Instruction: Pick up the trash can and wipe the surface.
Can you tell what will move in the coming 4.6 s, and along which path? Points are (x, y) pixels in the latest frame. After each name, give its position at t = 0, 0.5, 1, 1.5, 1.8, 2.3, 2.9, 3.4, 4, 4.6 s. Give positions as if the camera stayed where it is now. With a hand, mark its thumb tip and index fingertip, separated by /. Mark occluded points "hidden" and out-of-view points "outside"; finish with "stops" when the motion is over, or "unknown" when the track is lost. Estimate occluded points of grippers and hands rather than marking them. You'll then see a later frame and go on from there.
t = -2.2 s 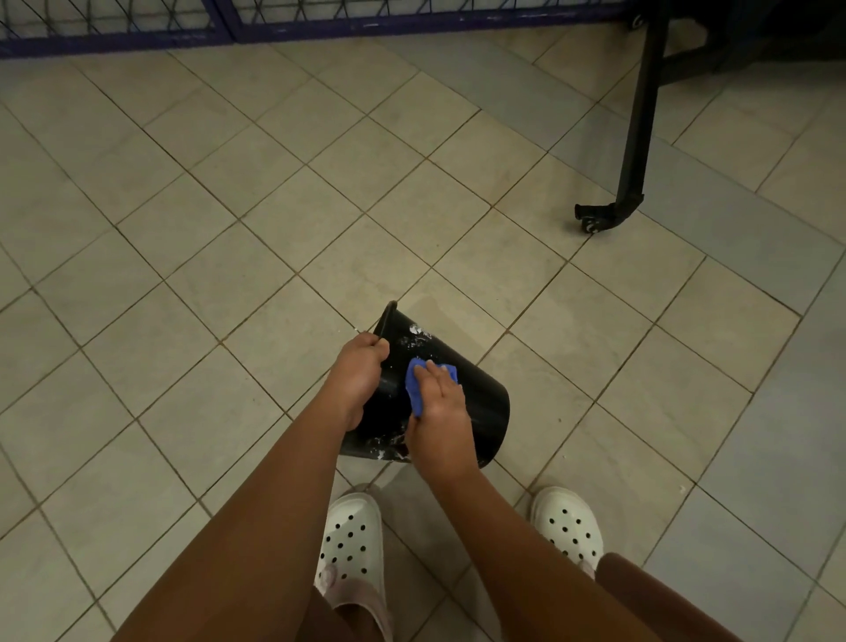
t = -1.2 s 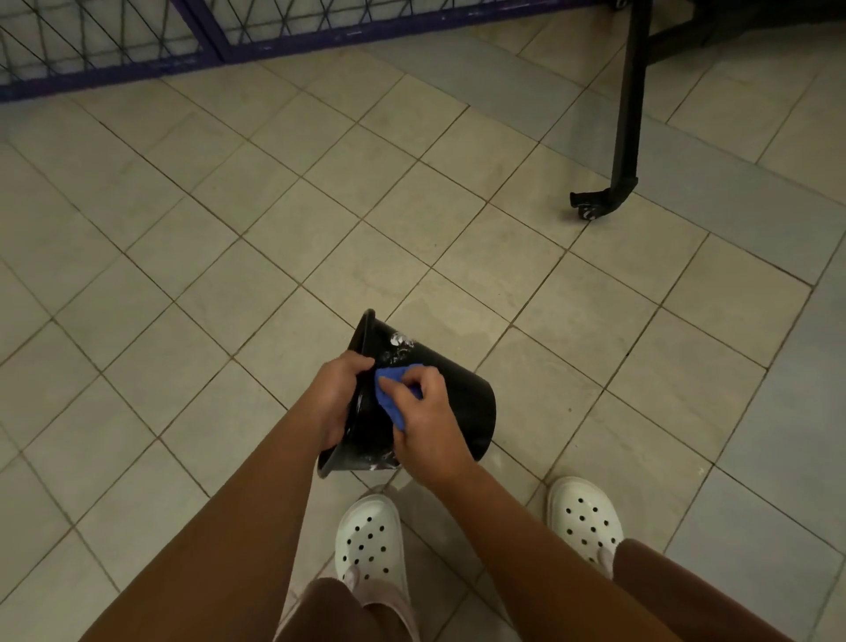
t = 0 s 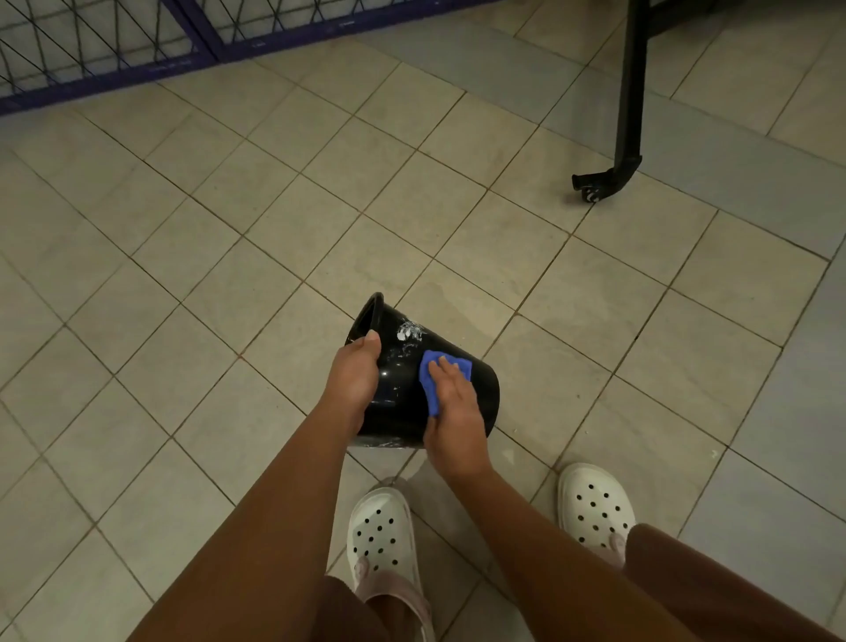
blue cleaning cloth: (443, 373) (454, 374) (486, 380) (498, 347) (463, 375) (452, 382) (447, 392) (445, 383) (434, 363) (455, 363)
right hand: (428, 405)/(434, 358) (443, 406)/(449, 357) (480, 408)/(481, 364) (513, 326)/(518, 326) (476, 339)/(469, 344) (462, 375)/(469, 364) (451, 423)/(443, 384) (438, 406)/(440, 372) (435, 380)/(439, 344) (456, 374)/(465, 355)

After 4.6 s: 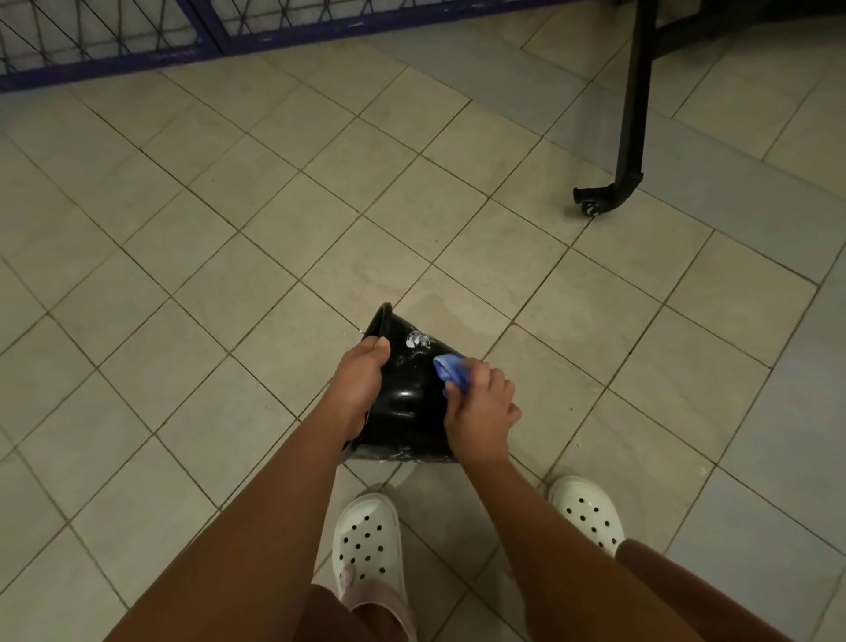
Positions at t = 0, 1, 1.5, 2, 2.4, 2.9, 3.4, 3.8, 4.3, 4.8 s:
black plastic trash can: (418, 393) (431, 394) (433, 394) (432, 388) (433, 389) (433, 385) (422, 402) (428, 402) (427, 400) (422, 399)
blue cleaning cloth: (452, 371) (440, 380) (436, 368) (430, 358) (427, 353) (438, 355) (452, 375) (422, 372) (422, 360) (439, 354)
left hand: (383, 341)/(403, 348) (392, 341)/(417, 347) (396, 345)/(421, 345) (396, 345)/(419, 342) (396, 346)/(418, 342) (395, 346)/(417, 343) (389, 319)/(422, 358) (392, 327)/(425, 356) (389, 327)/(423, 349) (391, 328)/(420, 351)
right hand: (452, 382)/(462, 363) (426, 415)/(424, 369) (427, 403)/(424, 350) (421, 395)/(422, 338) (419, 390)/(418, 336) (424, 395)/(432, 339) (446, 391)/(450, 366) (408, 401)/(404, 359) (412, 390)/(410, 345) (433, 375)/(429, 337)

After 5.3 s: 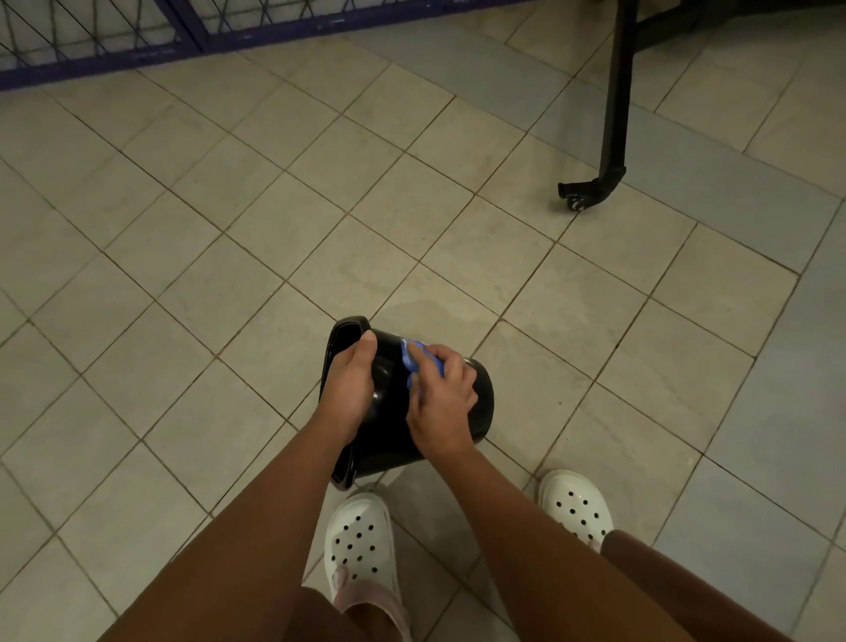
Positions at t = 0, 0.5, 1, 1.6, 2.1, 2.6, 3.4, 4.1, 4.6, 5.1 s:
blue cleaning cloth: (418, 359) (426, 393) (412, 366) (425, 373) (427, 373) (441, 377) (484, 384) (484, 378) (489, 379) (491, 391)
left hand: (371, 335)/(402, 353) (368, 330)/(394, 357) (368, 328)/(396, 354) (371, 327)/(393, 350) (363, 333)/(388, 347) (359, 332)/(380, 347) (371, 326)/(396, 348) (365, 327)/(389, 346) (372, 325)/(393, 349) (379, 326)/(393, 358)
right hand: (415, 377)/(413, 344) (413, 414)/(419, 379) (403, 392)/(402, 351) (409, 402)/(415, 355) (415, 405)/(416, 359) (433, 401)/(427, 366) (468, 409)/(472, 365) (473, 406)/(477, 363) (480, 405)/(487, 367) (478, 415)/(485, 380)

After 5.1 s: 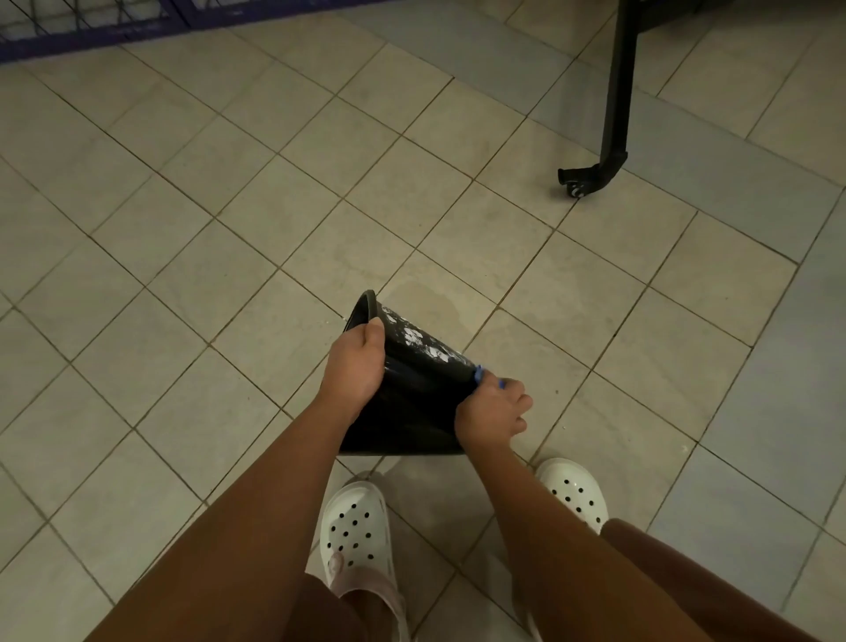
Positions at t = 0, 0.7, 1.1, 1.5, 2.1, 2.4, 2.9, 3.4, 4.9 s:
black plastic trash can: (412, 388) (413, 370) (411, 380) (403, 380) (401, 383) (392, 386) (393, 394) (393, 387) (400, 390)
blue cleaning cloth: (488, 379) (511, 372) (485, 377) (479, 366) (484, 381) (473, 376) (452, 372) (465, 370) (487, 381)
left hand: (375, 312)/(389, 345) (372, 330)/(386, 346) (378, 322)/(386, 336) (362, 323)/(375, 336) (360, 324)/(372, 336) (357, 323)/(362, 340) (355, 325)/(371, 347) (353, 328)/(374, 346) (359, 331)/(377, 355)
right hand: (475, 402)/(482, 368) (522, 361)/(520, 334) (478, 355)/(485, 363) (481, 390)/(498, 366) (467, 403)/(484, 383) (463, 392)/(470, 389) (448, 389)/(446, 375) (457, 383)/(461, 364) (480, 383)/(485, 372)

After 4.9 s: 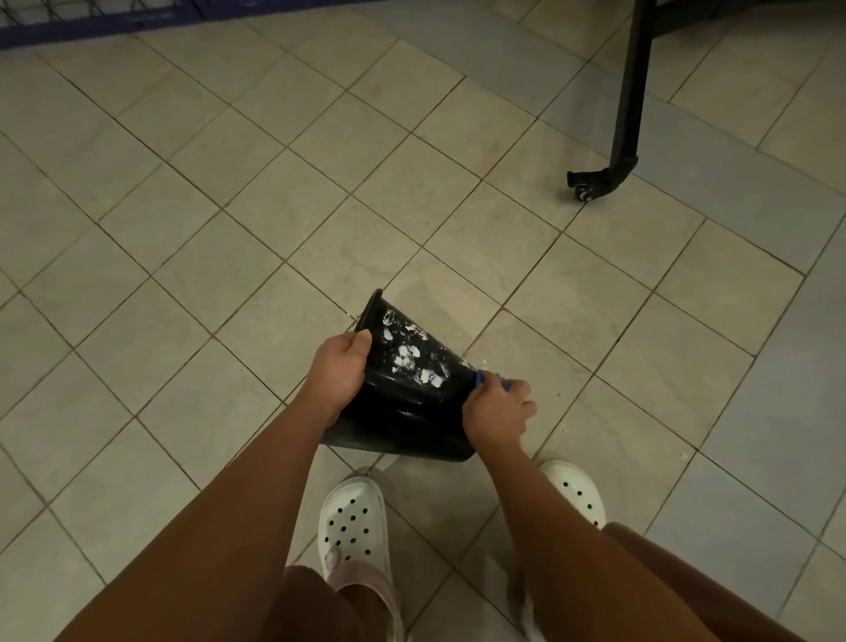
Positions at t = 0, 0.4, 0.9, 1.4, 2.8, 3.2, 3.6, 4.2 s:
blue cleaning cloth: (490, 381) (488, 375) (456, 370) (466, 364) (468, 384) (465, 362) (452, 357) (459, 359)
right hand: (483, 383)/(489, 372) (478, 378)/(485, 365) (446, 390)/(450, 367) (457, 378)/(463, 354) (454, 400)/(471, 376) (458, 371)/(464, 353) (446, 372)/(452, 354) (450, 363)/(465, 354)

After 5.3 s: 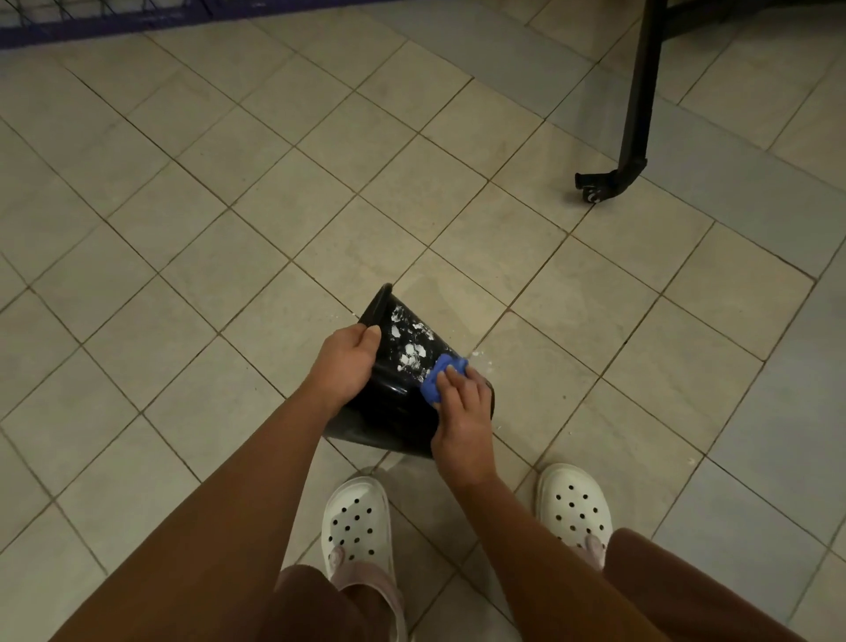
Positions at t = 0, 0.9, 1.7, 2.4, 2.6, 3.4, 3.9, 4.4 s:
blue cleaning cloth: (443, 377) (468, 380) (447, 368) (437, 380) (441, 351) (454, 349) (445, 354) (440, 361)
left hand: (373, 322)/(385, 341) (378, 324)/(391, 341) (377, 319)/(392, 333) (368, 318)/(384, 333) (376, 318)/(392, 331) (388, 319)/(404, 333) (386, 318)/(403, 333) (384, 322)/(402, 343)
right hand: (437, 413)/(442, 376) (456, 385)/(470, 373) (434, 411)/(440, 360) (417, 429)/(425, 374) (437, 392)/(443, 341) (455, 384)/(455, 337) (446, 380)/(448, 349) (438, 400)/(440, 353)

